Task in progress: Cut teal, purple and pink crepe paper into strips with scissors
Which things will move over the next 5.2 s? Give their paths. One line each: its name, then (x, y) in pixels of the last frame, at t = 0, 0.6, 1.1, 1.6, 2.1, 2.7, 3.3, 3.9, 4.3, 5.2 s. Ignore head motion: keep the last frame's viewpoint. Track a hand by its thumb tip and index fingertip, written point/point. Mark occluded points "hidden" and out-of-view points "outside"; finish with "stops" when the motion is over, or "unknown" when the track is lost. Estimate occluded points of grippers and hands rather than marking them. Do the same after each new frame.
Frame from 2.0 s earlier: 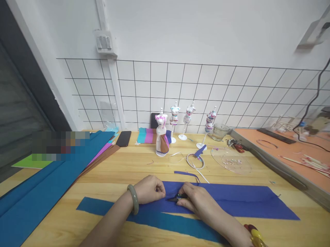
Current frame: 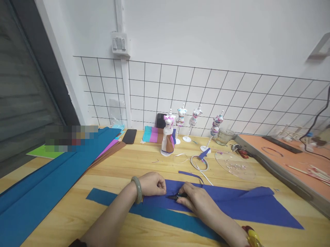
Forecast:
yellow and black thread snips: (178, 196) (177, 196) (175, 196) (174, 196) (172, 195) (171, 195) (170, 196) (167, 195) (166, 195) (162, 195)
left hand: (164, 194)/(164, 195) (161, 194)/(161, 195) (161, 194)/(161, 195) (161, 194)/(161, 194) (161, 194)/(161, 195) (161, 195)/(161, 195) (155, 194)/(155, 195) stops
right hand: (178, 199)/(180, 197) (178, 199)/(180, 197) (175, 199)/(177, 197) (175, 198)/(178, 198) (172, 198)/(174, 197) (172, 198)/(174, 197) (170, 200)/(173, 198) (167, 199)/(169, 196) (166, 198)/(169, 197) (163, 197)/(165, 197)

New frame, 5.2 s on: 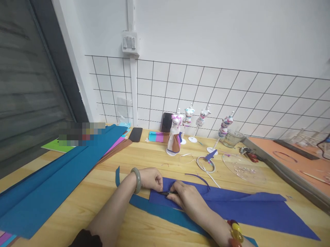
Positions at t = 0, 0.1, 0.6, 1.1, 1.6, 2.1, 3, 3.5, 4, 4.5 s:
yellow and black thread snips: (168, 193) (168, 193) (168, 192) (164, 192) (162, 192) (160, 193) (220, 200) (252, 194) (233, 180) (242, 181)
wide purple crepe paper sheet: (228, 206) (228, 206) (227, 205) (227, 206) (227, 206) (227, 206) (207, 202) (207, 202) (207, 202) (211, 199)
thin purple crepe paper strip: (208, 187) (208, 187) (208, 187) (208, 187) (208, 187) (208, 187) (179, 184) (140, 161) (128, 164) (128, 164)
left hand: (160, 192)/(161, 192) (160, 192)/(161, 192) (157, 190)/(158, 191) (157, 190)/(157, 191) (157, 191)/(158, 191) (157, 192)/(157, 192) (154, 163)/(151, 165) (137, 143)/(133, 139) (172, 180)/(170, 176) (171, 176)/(167, 177)
right hand: (169, 196)/(172, 195) (169, 196)/(172, 195) (168, 195)/(171, 194) (164, 195)/(167, 193) (164, 195)/(166, 194) (161, 196)/(164, 195) (213, 200)/(213, 199) (245, 195)/(243, 194) (232, 183)/(229, 180) (227, 191)/(220, 184)

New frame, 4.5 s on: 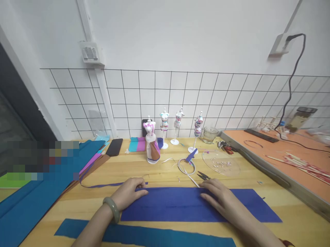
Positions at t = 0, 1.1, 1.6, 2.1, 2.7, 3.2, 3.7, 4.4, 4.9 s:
wide purple crepe paper sheet: (192, 204) (181, 205) (179, 205) (183, 210) (177, 208) (177, 208) (177, 208) (174, 208) (174, 208)
left hand: (148, 190)/(144, 192) (176, 226)/(170, 202) (166, 204)/(167, 203) (162, 202)/(164, 202) (149, 192)/(146, 197) (147, 189)/(141, 194) (147, 188)/(141, 193) stops

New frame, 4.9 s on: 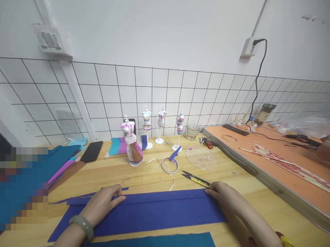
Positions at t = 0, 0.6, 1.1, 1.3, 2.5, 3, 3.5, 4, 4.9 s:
wide purple crepe paper sheet: (157, 211) (156, 211) (157, 211) (152, 209) (152, 209) (152, 209) (152, 209) (152, 209) (147, 216)
left hand: (126, 195)/(119, 200) (130, 199)/(150, 192) (135, 203)/(153, 200) (136, 204)/(153, 200) (128, 207)/(152, 200) (120, 210)/(143, 202) (118, 213)/(140, 202) (107, 204)/(115, 182) (82, 202)/(87, 189)
right hand: (206, 190)/(213, 198) (207, 191)/(214, 198) (207, 185)/(213, 189) (186, 189)/(185, 176) (202, 217)/(202, 196) (202, 216)/(203, 198) (153, 231)/(152, 201) (133, 246)/(134, 208) (132, 244)/(136, 208)

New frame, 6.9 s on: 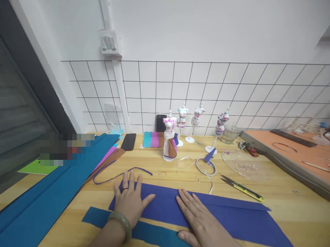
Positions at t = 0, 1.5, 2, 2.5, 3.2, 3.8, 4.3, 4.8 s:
wide purple crepe paper sheet: (176, 207) (176, 207) (176, 207) (176, 207) (185, 204) (186, 204) (182, 195) (172, 196)
right hand: (179, 235)/(175, 199) (257, 230)/(251, 208) (262, 212)/(251, 211) (271, 226)/(248, 206) (244, 206)/(236, 205) (253, 206)/(254, 212) (233, 201)/(232, 205) (214, 209)/(211, 212)

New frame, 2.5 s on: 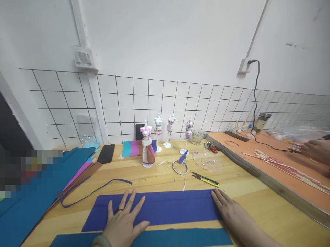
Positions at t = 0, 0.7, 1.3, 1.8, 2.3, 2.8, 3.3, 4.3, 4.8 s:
wide purple crepe paper sheet: (164, 208) (165, 207) (166, 206) (161, 199) (153, 202) (148, 203) (148, 204) (146, 207) (143, 205)
left hand: (146, 220)/(145, 198) (137, 204)/(140, 193) (132, 201)/(135, 195) (116, 188)/(122, 176) (121, 191)/(126, 185) (125, 197)/(128, 188) (125, 198)/(128, 189) (133, 195)/(134, 195) (142, 195)/(141, 203)
right hand: (226, 206)/(212, 194) (207, 194)/(202, 195) (211, 191)/(212, 196) (197, 190)/(198, 195) (184, 201)/(183, 205) (168, 205)/(164, 206) (166, 209)/(160, 198) (164, 215)/(164, 217) (157, 235)/(154, 225)

